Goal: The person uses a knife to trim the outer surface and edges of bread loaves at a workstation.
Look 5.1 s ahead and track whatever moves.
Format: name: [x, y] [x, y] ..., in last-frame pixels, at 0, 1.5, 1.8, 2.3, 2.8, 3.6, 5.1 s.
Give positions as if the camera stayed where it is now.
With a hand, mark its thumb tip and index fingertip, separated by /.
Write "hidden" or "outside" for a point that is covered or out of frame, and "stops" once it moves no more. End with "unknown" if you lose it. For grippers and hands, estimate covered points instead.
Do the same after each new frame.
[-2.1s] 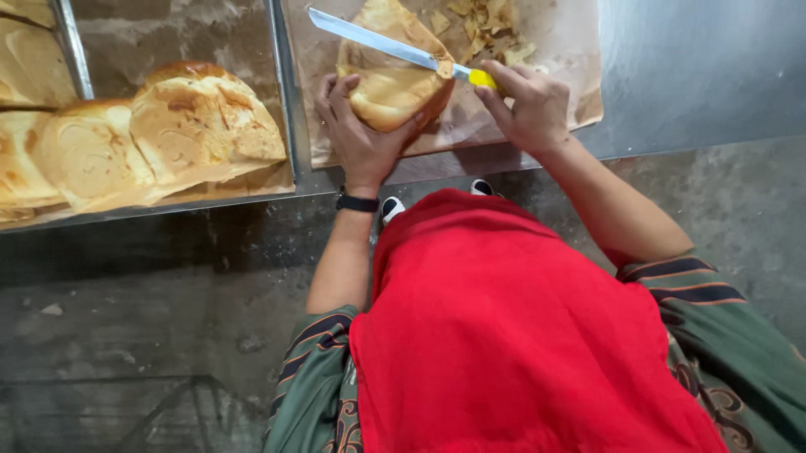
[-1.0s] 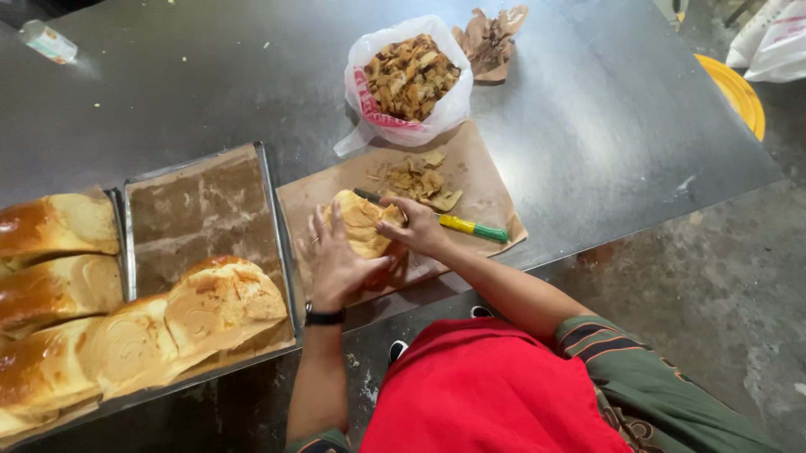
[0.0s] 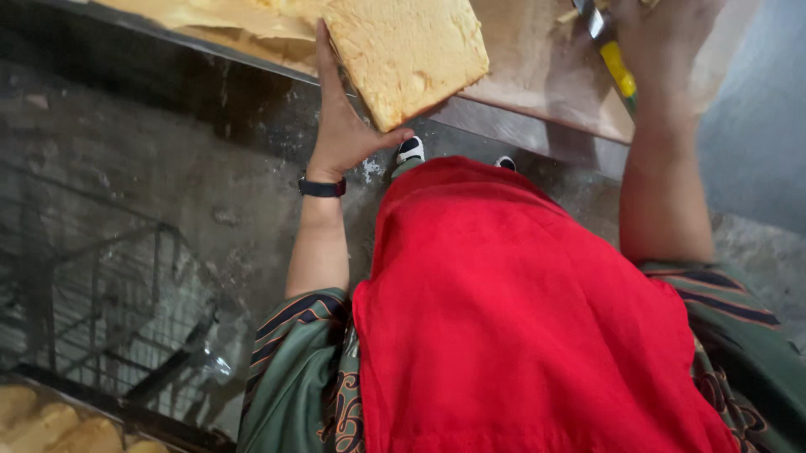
long knife with yellow and green handle: [602, 38] hidden hidden hidden hidden [760, 113] [640, 99]
golden bread loaf: [405, 53] outside outside outside outside stops
golden bread loaf: outside outside outside outside outside [128, 77] [547, 66]
left hand: [417, 134]/[318, 29] [262, 63]/[165, 55] [278, 59]/[190, 36] [281, 23]/outside [270, 46]/[288, 27] [131, 153]/[139, 59] [473, 123]/[462, 48]
right hand: outside outside outside outside outside [762, 137]/[784, 127] [609, 153]/[620, 154]

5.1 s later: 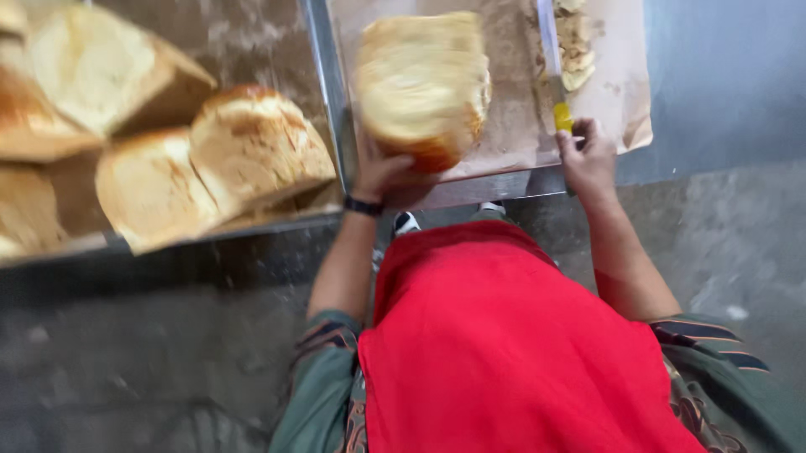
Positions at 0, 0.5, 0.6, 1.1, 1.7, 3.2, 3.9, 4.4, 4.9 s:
long knife with yellow and green handle: [555, 76] [439, 93] [423, 104] [431, 89] [485, 86] [407, 106] [449, 86] [567, 81] [365, 95]
golden bread loaf: [422, 91] [426, 123] [426, 121] [438, 119] [440, 123] [426, 108] [430, 109] [450, 121] [456, 141]
left hand: [412, 158]/[378, 101] [418, 139]/[374, 98] [420, 139]/[378, 95] [434, 140]/[393, 95] [444, 152]/[410, 97] [456, 156]/[371, 110] [454, 156]/[380, 109] [457, 174]/[390, 119] [448, 188]/[400, 130]
right hand: [555, 132]/[566, 128] [503, 108]/[496, 79] [491, 109]/[483, 81] [505, 104]/[503, 82] [544, 112]/[542, 86] [466, 111]/[474, 91] [498, 102]/[508, 84] [578, 99]/[578, 85] [437, 107]/[431, 83]

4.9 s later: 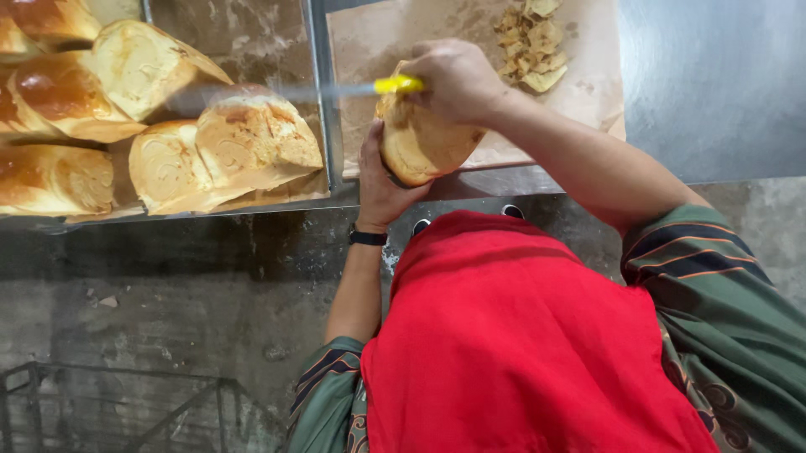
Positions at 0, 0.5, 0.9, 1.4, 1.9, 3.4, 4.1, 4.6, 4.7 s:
long knife with yellow and green handle: [340, 91] [464, 31] [517, 20] [440, 99] [487, 87] [539, 16] [416, 72] [457, 81] [434, 75]
golden bread loaf: [426, 128] [411, 124] [413, 107] [426, 83] [426, 89] [404, 86] [419, 106] [429, 108] [432, 110]
left hand: [431, 178]/[376, 122] [418, 192]/[349, 142] [418, 158]/[361, 114] [445, 132]/[385, 76] [442, 134]/[388, 83] [376, 121]/[339, 82] [385, 111]/[367, 88] [403, 120]/[383, 97] [407, 124]/[384, 99]
right hand: [409, 99]/[402, 77] [464, 80]/[447, 59] [488, 46]/[487, 31] [504, 121]/[511, 105] [541, 114]/[548, 93] [526, 37]/[526, 29] [473, 89]/[475, 67] [512, 99]/[515, 71] [491, 92]/[495, 61]

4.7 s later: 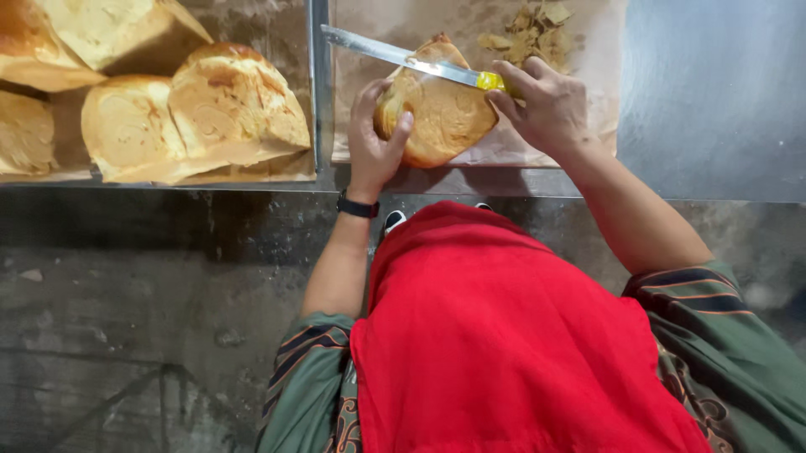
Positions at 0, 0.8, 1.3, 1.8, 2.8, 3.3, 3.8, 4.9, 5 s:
long knife with yellow and green handle: [441, 69] [537, 82] outside [575, 30] [496, 107] [550, 121] [559, 123] stops
golden bread loaf: [435, 104] [438, 108] [444, 122] [427, 86] [426, 84] [427, 90] [419, 95] [430, 150] [465, 144]
left hand: [407, 115]/[387, 85] [409, 120]/[392, 86] [418, 139]/[391, 91] [431, 131]/[377, 73] [426, 119]/[374, 67] [422, 125]/[375, 72] [427, 143]/[382, 37] [430, 220]/[365, 158] [448, 211]/[399, 147]
right hand: [495, 96]/[505, 66] [572, 126]/[575, 115] [441, 62]/[449, 51] [536, 28]/[555, 22] [539, 140]/[545, 111] [574, 160]/[582, 137] [510, 125]/[529, 84] [504, 133]/[453, 141] [533, 137]/[482, 120]

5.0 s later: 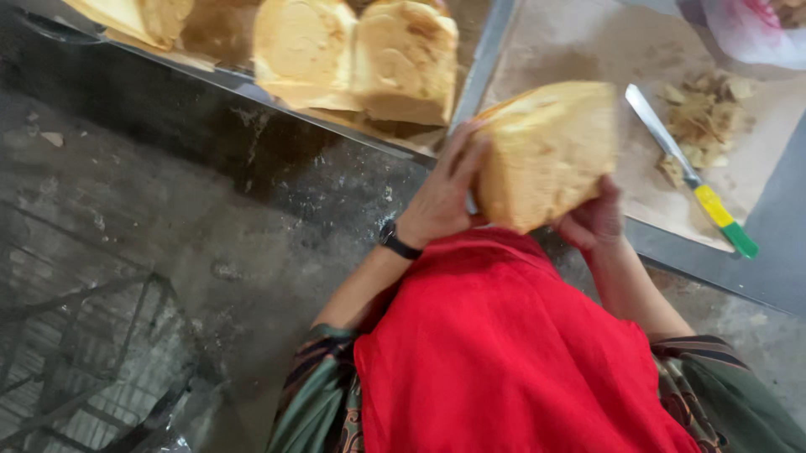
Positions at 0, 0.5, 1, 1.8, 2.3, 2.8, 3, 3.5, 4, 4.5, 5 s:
long knife with yellow and green handle: [686, 170] [686, 170] [686, 170] [686, 170] [686, 170] [686, 170] [659, 161] [692, 148] [693, 168] [583, 175] [511, 125]
golden bread loaf: [545, 154] outside outside outside stops
golden bread loaf: [136, 18] [136, 18] [136, 18] outside [233, 56] [34, 131] [77, 111] [209, 86] [445, 109] [484, 148] [484, 130]
left hand: [498, 213]/[487, 132] [413, 175]/[337, 117] [369, 177]/[280, 139] [261, 92]/[236, 80] [191, 127]/[211, 94] [121, 144]/[95, 91] [129, 134]/[86, 90] [251, 165]/[253, 118] [358, 143]/[382, 113] [430, 175]/[438, 103] [458, 123]/[455, 89]
right hand: [610, 169]/[556, 138] outside [535, 0]/outside outside [226, 142]/[200, 116] unknown

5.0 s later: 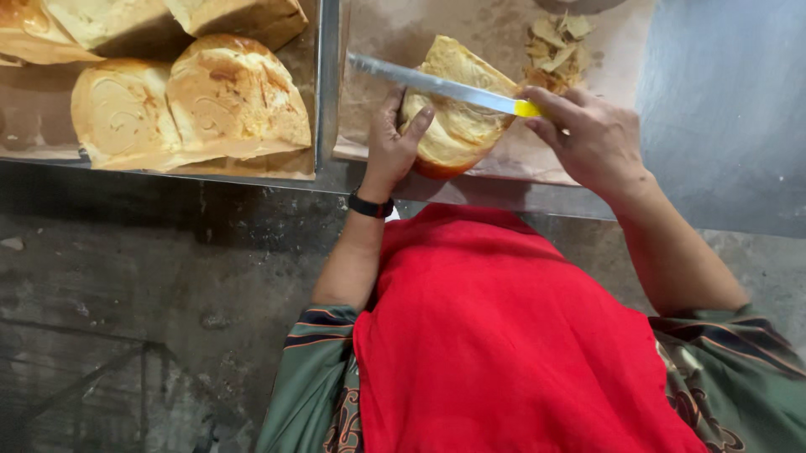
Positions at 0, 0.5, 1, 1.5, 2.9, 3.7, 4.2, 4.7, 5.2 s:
long knife with yellow and green handle: [472, 94] [465, 70] [506, 65] [539, 63] [499, 58] [529, 57] [567, 46] [443, 62] [434, 88]
golden bread loaf: [456, 108] [463, 109] [466, 112] [467, 114] [433, 73] [439, 86] [408, 98] [422, 103] [420, 101]
left hand: [431, 108]/[418, 75] [449, 121]/[431, 79] [452, 126]/[444, 75] [453, 136]/[448, 83] [446, 128]/[419, 74] [441, 141]/[409, 65] [350, 109]/[348, 71] [373, 100]/[373, 73] [401, 109]/[385, 70]
right hand: [527, 120]/[530, 88] [533, 115]/[539, 90] [548, 117]/[558, 93] [501, 102]/[516, 59] [536, 118]/[544, 96] [508, 99]/[502, 101] [526, 65]/[530, 63] [476, 100]/[479, 91] [493, 111]/[500, 89]

